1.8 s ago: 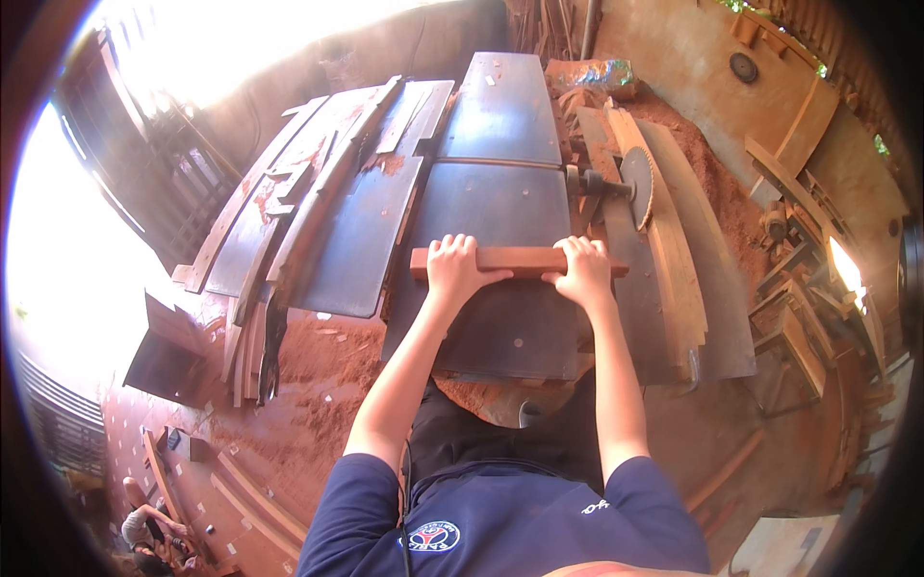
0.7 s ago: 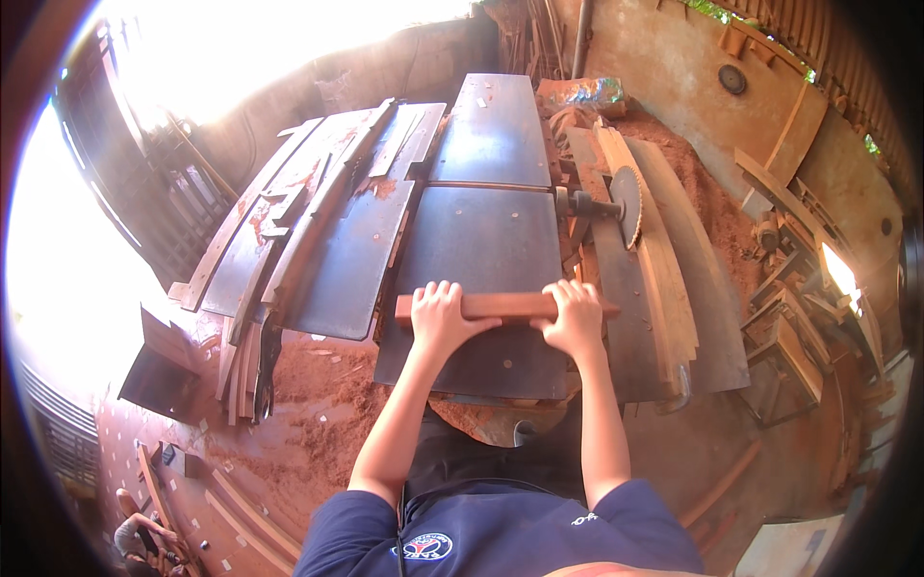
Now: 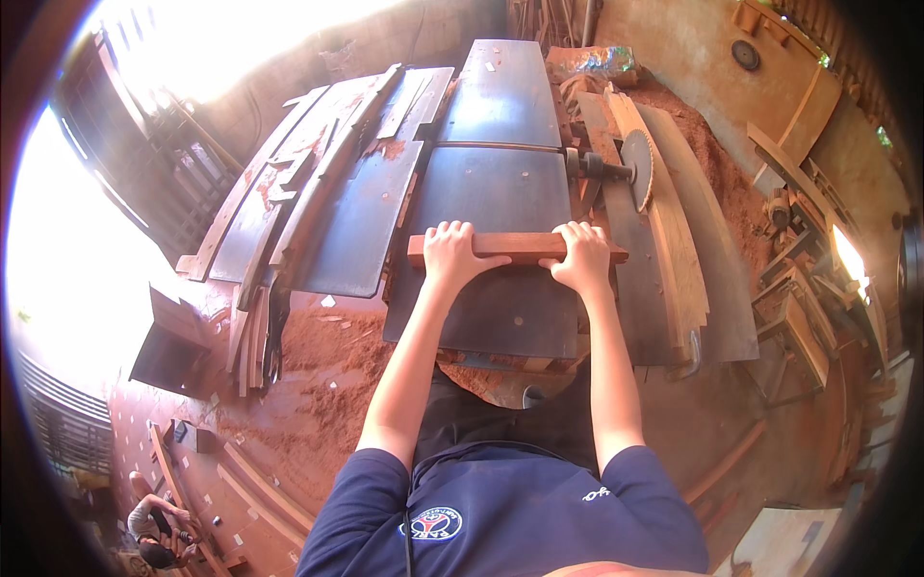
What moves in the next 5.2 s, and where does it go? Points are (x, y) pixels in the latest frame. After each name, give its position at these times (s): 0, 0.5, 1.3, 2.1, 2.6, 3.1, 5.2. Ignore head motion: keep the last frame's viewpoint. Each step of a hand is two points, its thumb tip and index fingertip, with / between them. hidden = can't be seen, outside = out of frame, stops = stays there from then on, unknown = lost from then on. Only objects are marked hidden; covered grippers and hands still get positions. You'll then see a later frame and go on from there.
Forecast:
reddish-brown wooden block: (517, 247) (520, 344) (516, 350) (517, 358) (511, 213) (512, 341) (507, 217)
left hand: (507, 263)/(466, 244) (510, 356)/(467, 338) (504, 362)/(461, 341) (505, 366)/(464, 344) (500, 233)/(461, 214) (502, 353)/(459, 333) (496, 232)/(458, 216)
right hand: (543, 264)/(556, 239) (555, 354)/(566, 325) (552, 362)/(563, 333) (555, 365)/(567, 335) (531, 231)/(545, 207) (552, 354)/(558, 322) (532, 233)/(545, 210)

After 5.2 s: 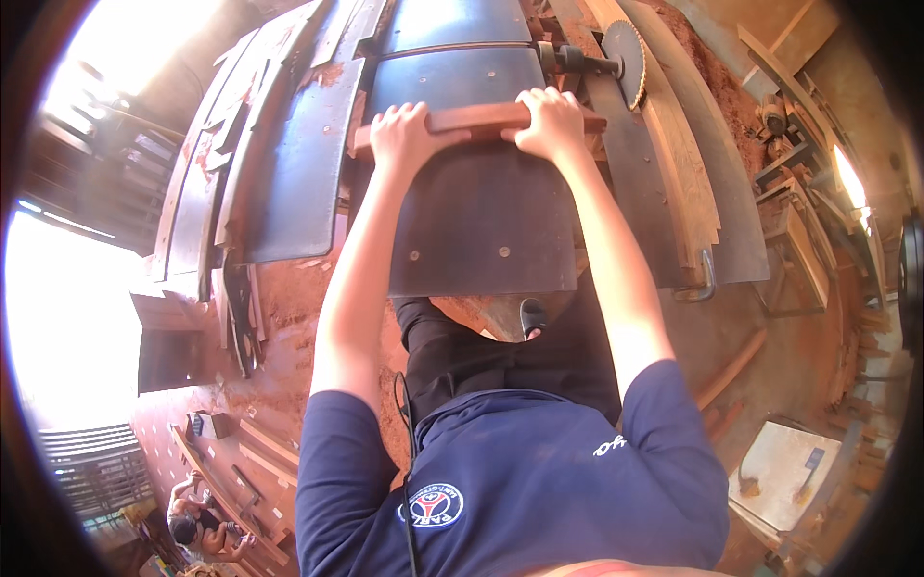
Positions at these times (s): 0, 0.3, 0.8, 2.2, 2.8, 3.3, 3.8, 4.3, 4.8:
reddish-brown wooden block: (478, 121) (492, 182) (489, 145) (495, 252) (469, 120) (494, 255) (481, 147) (495, 223) (491, 156)
left hand: (466, 140)/(420, 128) (480, 206)/(432, 187) (474, 168)/(428, 150) (481, 268)/(432, 251) (461, 144)/(413, 134) (480, 273)/(432, 258) (470, 166)/(422, 145) (477, 245)/(433, 224) (476, 178)/(429, 162)
right hand: (510, 137)/(522, 109) (528, 197)/(540, 164) (521, 162)/(535, 132) (535, 260)/(547, 227) (496, 135)/(509, 107) (538, 262)/(546, 230) (516, 157)/(524, 128) (535, 235)/(545, 202) (524, 170)/(533, 139)

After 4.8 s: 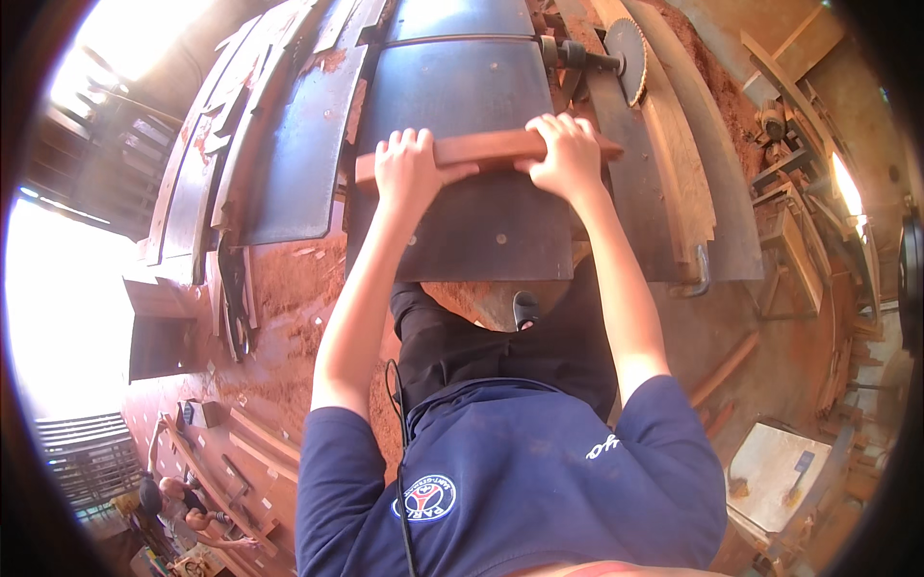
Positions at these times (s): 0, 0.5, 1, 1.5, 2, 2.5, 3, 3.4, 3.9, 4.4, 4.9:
reddish-brown wooden block: (488, 149) (504, 208) (493, 185) (484, 132) (496, 270) (480, 126) (498, 275) (479, 119) (505, 275) (485, 110) (507, 266)
left hand: (473, 171)/(425, 153) (492, 228)/(444, 209) (480, 208)/(431, 185) (467, 155)/(419, 139) (478, 284)/(431, 262) (468, 148)/(422, 129) (478, 297)/(435, 270) (461, 139)/(417, 124) (484, 291)/(443, 263) (473, 127)/(434, 109) (490, 283)/(449, 254)
right hand: (521, 164)/(531, 133) (545, 222)/(556, 188) (535, 197)/(545, 166) (514, 149)/(527, 121) (538, 273)/(548, 241) (511, 140)/(524, 112) (541, 281)/(550, 248) (507, 132)/(521, 106) (549, 281)/(559, 247) (516, 126)/(527, 96) (549, 277)/(559, 243)

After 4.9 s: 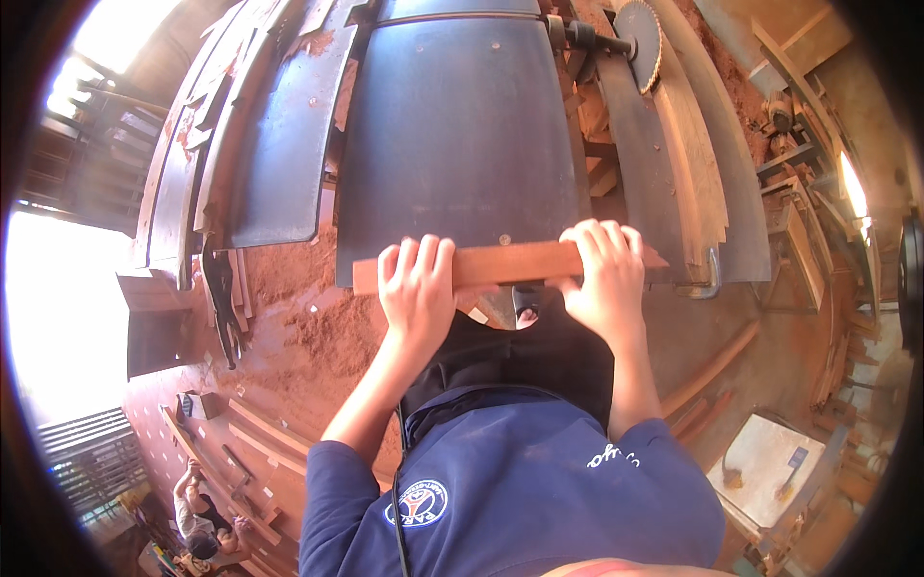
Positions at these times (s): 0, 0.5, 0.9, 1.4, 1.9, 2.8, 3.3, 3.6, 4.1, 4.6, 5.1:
reddish-brown wooden block: (510, 263) (491, 106) (509, 272) (476, 93) (506, 230) (515, 246) (497, 127) (511, 239) (492, 120) (506, 213) (499, 178)
left hand: (492, 280)/(447, 249) (476, 125)/(430, 109) (490, 290)/(446, 253) (459, 112)/(414, 93) (489, 247)/(444, 215) (497, 258)/(448, 230) (482, 144)/(435, 125) (492, 255)/(445, 224) (475, 138)/(429, 113) (490, 225)/(442, 203) (487, 197)/(436, 175)
right hand: (554, 273)/(566, 238) (527, 122)/(534, 90) (553, 283)/(564, 250) (513, 106)/(515, 81) (552, 243)/(559, 211) (549, 261)/(564, 232) (529, 148)/(539, 116) (541, 256)/(557, 224) (524, 138)/(537, 110) (543, 232)/(556, 197) (534, 202)/(548, 167)

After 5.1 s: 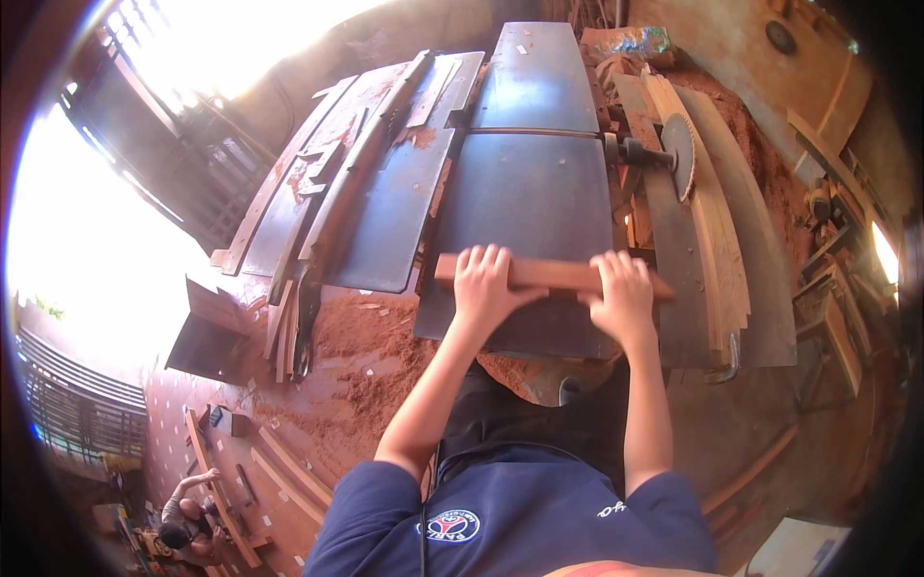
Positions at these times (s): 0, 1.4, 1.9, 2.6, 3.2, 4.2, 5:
reddish-brown wooden block: (554, 274) (552, 284) (552, 252) (551, 204) (546, 290) (559, 266) (594, 213)
left hand: (544, 289)/(505, 266) (526, 294)/(512, 272) (528, 268)/(512, 232) (539, 217)/(528, 190) (543, 310)/(526, 272) (577, 277)/(537, 254) (504, 216)/(489, 207)
right hand: (581, 296)/(594, 267) (588, 301)/(586, 271) (584, 274)/(581, 240) (581, 217)/(581, 188) (592, 302)/(585, 265) (550, 232)/(569, 206) (569, 184)/(587, 156)

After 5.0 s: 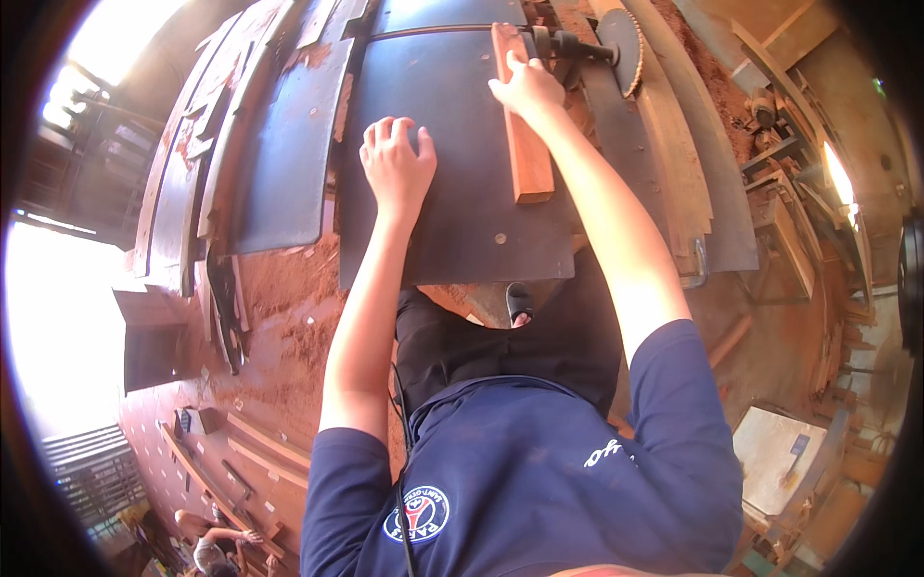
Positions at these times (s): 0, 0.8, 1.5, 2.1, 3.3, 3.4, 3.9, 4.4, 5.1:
reddish-brown wooden block: (525, 113) (512, 122) (513, 135) (551, 232) (540, 133) (540, 128) (554, 199) (538, 122) (576, 135)
left hand: (421, 127)/(403, 120) (399, 110)/(376, 102) (409, 116)/(387, 105) (398, 116)/(374, 97) (370, 119)/(368, 100) (372, 118)/(369, 99) (380, 124)/(371, 101) (396, 119)/(387, 96) (391, 124)/(384, 100)
right hand: (494, 84)/(513, 53) (488, 87)/(489, 59) (481, 109)/(473, 79) (539, 248)/(521, 208) (509, 97)/(507, 71) (509, 83)/(506, 59) (528, 199)/(511, 166) (508, 82)/(507, 62) (554, 103)/(556, 81)

